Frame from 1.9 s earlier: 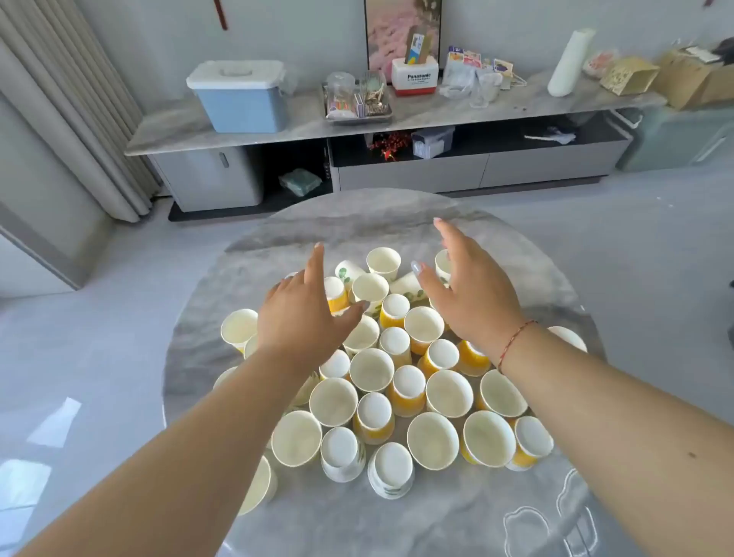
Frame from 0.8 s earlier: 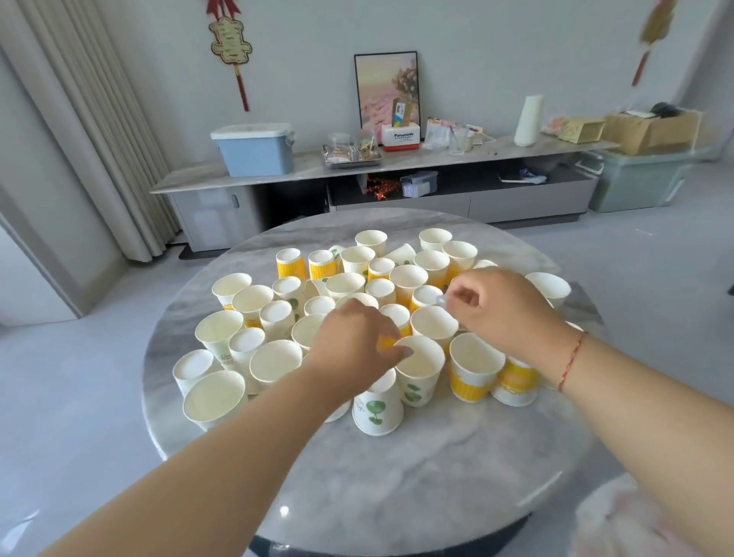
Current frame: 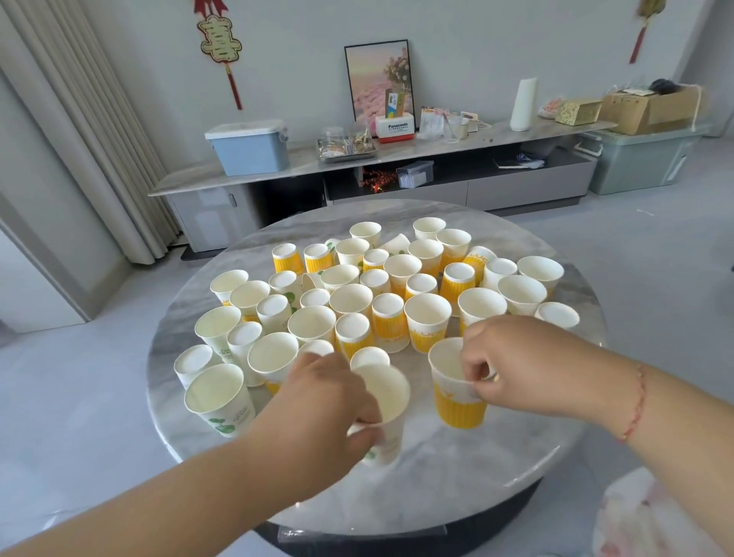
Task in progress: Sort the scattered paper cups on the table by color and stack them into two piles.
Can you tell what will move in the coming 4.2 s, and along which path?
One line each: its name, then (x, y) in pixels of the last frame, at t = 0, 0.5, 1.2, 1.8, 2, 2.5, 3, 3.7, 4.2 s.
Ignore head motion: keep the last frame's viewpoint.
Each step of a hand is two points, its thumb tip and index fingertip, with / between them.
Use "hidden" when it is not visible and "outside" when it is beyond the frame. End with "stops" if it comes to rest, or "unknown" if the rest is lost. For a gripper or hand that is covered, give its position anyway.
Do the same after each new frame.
white paper cup with green leaves: (381, 413) (332, 441) (322, 446) stops
yellow paper cup: (459, 382) (427, 423) (411, 426) stops
white paper cup with green leaves: (318, 350) (318, 350) (331, 364) (320, 353) (309, 287) (327, 337) (331, 429) (347, 420) (347, 420)
white paper cup with green leaves: (369, 359) (369, 359) (367, 380) (384, 331) (404, 279) (408, 331) (440, 405) (415, 401) (415, 401)
yellow paper cup: (273, 358) (273, 358) (273, 358) (273, 358) (273, 358) (273, 358) (273, 358) (288, 364) (308, 345)
left hand: (382, 438)/(367, 435) (355, 452)/(337, 422) (342, 351)/(306, 334) (322, 334)/(301, 320) (296, 311)/(289, 311) (339, 395)/(340, 333) (351, 482)/(324, 366) (297, 358)/(289, 332) (298, 356)/(298, 367)
right hand: (468, 377)/(476, 387) (418, 422)/(434, 399) (352, 379)/(371, 352) (384, 332)/(406, 309) (415, 285)/(423, 273) (405, 368)/(407, 326) (434, 454)/(426, 345) (423, 324)/(422, 301) (439, 320)/(437, 323)

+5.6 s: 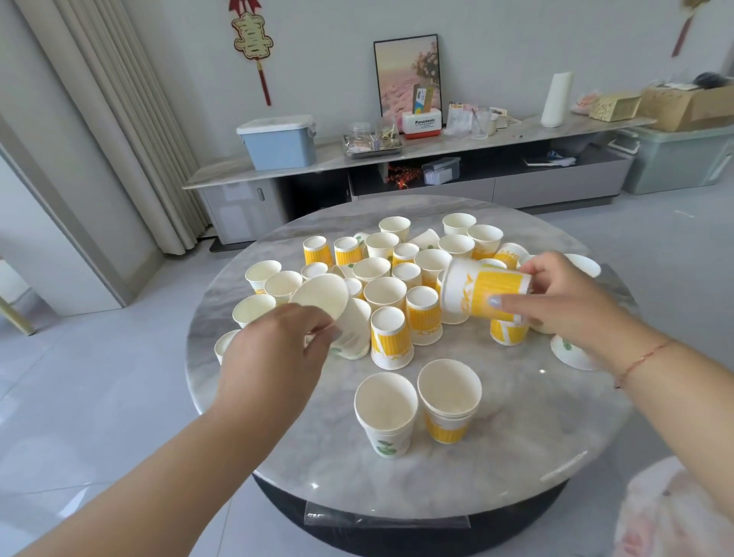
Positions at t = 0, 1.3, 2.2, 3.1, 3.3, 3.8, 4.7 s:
white paper cup with green leaves: (333, 312) (385, 400) (385, 400) hidden hidden hidden hidden
yellow paper cup: (486, 291) (449, 385) (449, 385) hidden hidden hidden hidden
white paper cup with green leaves: hidden (351, 326) (346, 301) (385, 386) (388, 396) stops
yellow paper cup: (423, 315) (416, 316) (418, 248) (453, 380) stops
yellow paper cup: (390, 336) (390, 336) (390, 336) (390, 336) (390, 336) (418, 312) (444, 281)
left hand: (333, 326)/(329, 334) (342, 333)/(339, 317) (333, 303)/(330, 315) (380, 392)/(382, 389) (390, 375)/(378, 381) (380, 310)/(376, 296) (372, 308)/(358, 321)
right hand: (482, 304)/(506, 277) (398, 328)/(396, 298) (429, 255)/(437, 237) (451, 406)/(444, 318) (443, 347)/(446, 312) (410, 315)/(419, 280) (430, 331)/(428, 262)

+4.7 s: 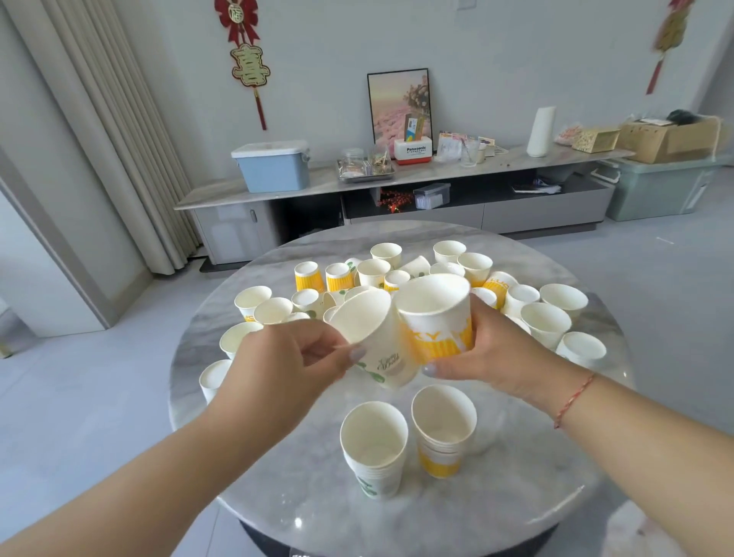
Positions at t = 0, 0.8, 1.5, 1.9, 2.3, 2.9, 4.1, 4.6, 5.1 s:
yellow paper cup: (435, 318) (443, 413) (443, 413) (443, 413) (443, 413) hidden hidden hidden hidden
white paper cup with green leaves: (373, 336) (371, 429) (371, 429) (371, 429) (371, 429) hidden hidden hidden hidden
yellow paper cup: (339, 327) (339, 327) (349, 336) (355, 330) (337, 272) (367, 407) (374, 399) stops
white paper cup with green leaves: (396, 307) (396, 307) (394, 324) (394, 326) (420, 270) (449, 384) (436, 382) stops
white paper cup with green leaves: (270, 361) (270, 361) (270, 361) (270, 361) (270, 361) (270, 361) (277, 371) (281, 374) (293, 305)
yellow paper cup: (500, 341) (500, 341) (500, 341) (500, 341) (500, 341) (500, 341) (496, 344) (481, 353) (480, 320)
left hand: (362, 347)/(348, 360) (332, 371)/(318, 353) (353, 328)/(336, 303) (355, 330)/(331, 303) (329, 292)/(338, 291) (383, 464)/(359, 383) (280, 370)/(277, 326) (282, 377)/(285, 326) (277, 305)/(275, 320)
right hand: (421, 370)/(418, 297) (420, 353)/(424, 328) (391, 315)/(393, 294) (397, 324)/(411, 295) (432, 280)/(431, 271) (440, 436)/(435, 342) (499, 338)/(512, 345) (501, 352)/(492, 356) (497, 321)/(491, 325)

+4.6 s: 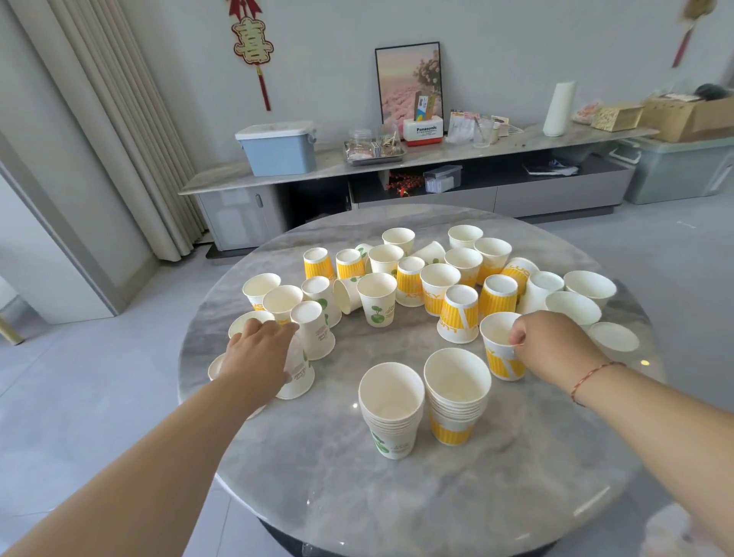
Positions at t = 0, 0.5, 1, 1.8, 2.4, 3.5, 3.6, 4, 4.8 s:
white paper cup with green leaves: (292, 365) (304, 294) (380, 321) (391, 388) (391, 388) (391, 388) (391, 388) (391, 388) hidden
yellow paper cup: (503, 345) (504, 310) (449, 278) (457, 376) (457, 376) (457, 376) (457, 376) (457, 376) hidden
white paper cup with green leaves: (224, 372) (224, 372) (224, 372) (224, 372) (259, 392) (317, 322) (319, 318) (353, 286) (390, 385)
yellow paper cup: (459, 312) (459, 312) (459, 312) (459, 312) (457, 313) (463, 333) (463, 333) (454, 278) (457, 372)
left hand: (294, 368)/(296, 316) (289, 295)/(286, 310) (402, 369)/(401, 333) (360, 418)/(341, 337) (264, 392)/(228, 370) (305, 334)/(324, 334) (313, 334)/(325, 328) (350, 323)/(363, 304) (401, 428)/(359, 323)
right hand: (525, 344)/(515, 348) (524, 311)/(517, 315) (476, 299)/(472, 297) (480, 330)/(480, 335) (467, 320)/(462, 298) (468, 357)/(472, 310) (463, 357)/(476, 321) (456, 303)/(456, 272) (459, 396)/(455, 295)

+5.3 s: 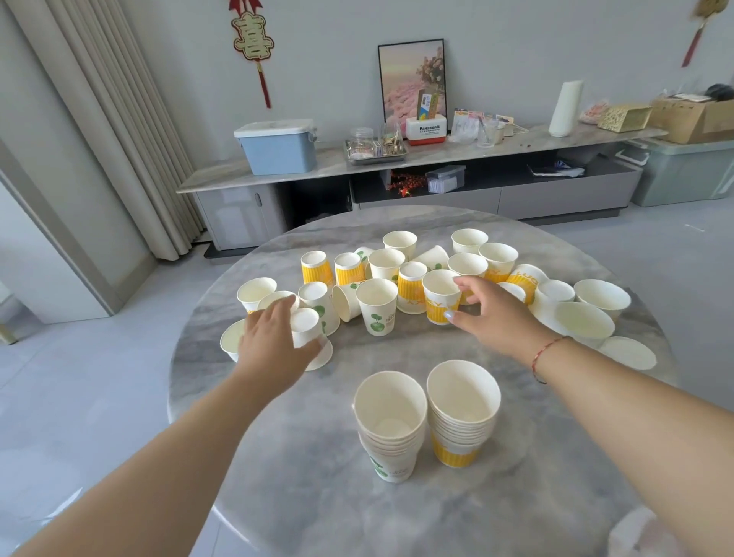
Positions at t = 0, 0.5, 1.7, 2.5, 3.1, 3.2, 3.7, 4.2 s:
white paper cup with green leaves: (307, 336) (315, 343) (389, 398) (389, 404) (389, 404) (389, 404) hidden hidden
yellow paper cup: (442, 296) (446, 302) (465, 386) (462, 389) (462, 389) (462, 389) hidden hidden
yellow paper cup: (276, 302) (276, 302) (276, 302) (288, 318) (323, 286) (354, 306) (390, 398) (390, 406)
white paper cup with green leaves: (377, 306) (377, 306) (377, 306) (376, 303) (430, 271) (456, 296) (463, 383) (465, 390)
white paper cup with green leaves: (234, 339) (234, 339) (234, 339) (234, 339) (234, 339) (234, 339) (234, 339) (256, 348)
yellow paper cup: (512, 293) (512, 293) (512, 293) (512, 293) (512, 293) (512, 293) (512, 293) (501, 312)
left hand: (324, 334)/(292, 294) (313, 354)/(312, 306) (408, 463)/(386, 351) (306, 314)/(269, 296) (321, 290)/(313, 290) (355, 319)/(341, 316) (394, 414)/(378, 389) (261, 345)/(246, 324)
right hand: (443, 312)/(451, 276) (445, 323)/(440, 297) (483, 415)/(474, 388) (389, 319)/(376, 301) (445, 277)/(448, 285) (474, 306)/(481, 317) (482, 389)/(473, 370) (500, 300)/(506, 268)

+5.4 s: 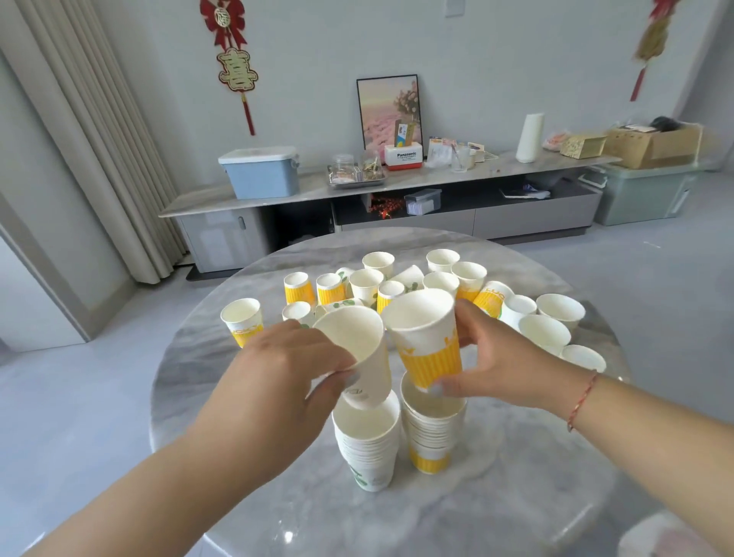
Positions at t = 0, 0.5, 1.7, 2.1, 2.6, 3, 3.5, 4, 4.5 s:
white paper cup with green leaves: (356, 354) (368, 405) (363, 367) (363, 367) hidden hidden hidden hidden hidden
yellow paper cup: (425, 339) (431, 393) hidden (439, 363) (439, 363) (439, 363) hidden hidden hidden
white paper cup with green leaves: (544, 334) (544, 334) (526, 331) (438, 287) (370, 342) (362, 367) stops
white paper cup with green leaves: (583, 359) (583, 359) (563, 379) (503, 334) (463, 305) (430, 322) (433, 341) (432, 363) (432, 363)
white paper cup: (516, 310) (516, 310) (516, 310) (516, 310) (516, 310) (516, 310) (516, 310) (513, 323) (451, 345)
yellow paper cup: (560, 310) (560, 310) (560, 310) (560, 310) (560, 310) (560, 310) (560, 310) (561, 306) (481, 333)
left hand: (352, 371)/(354, 378) (383, 465)/(371, 415) (514, 348)/(493, 302) (465, 303)/(440, 241) (367, 360)/(339, 327) (379, 360)/(356, 298) (460, 331)/(438, 281) (458, 317)/(442, 290) (432, 305)/(426, 287)
right hand: (422, 390)/(421, 313) (432, 444)/(406, 347) (538, 360)/(540, 339) (482, 342)/(457, 287) (467, 304)/(456, 274) (427, 322)/(428, 291) (503, 277)/(503, 283) (507, 328)/(510, 302) (465, 348)/(450, 323)

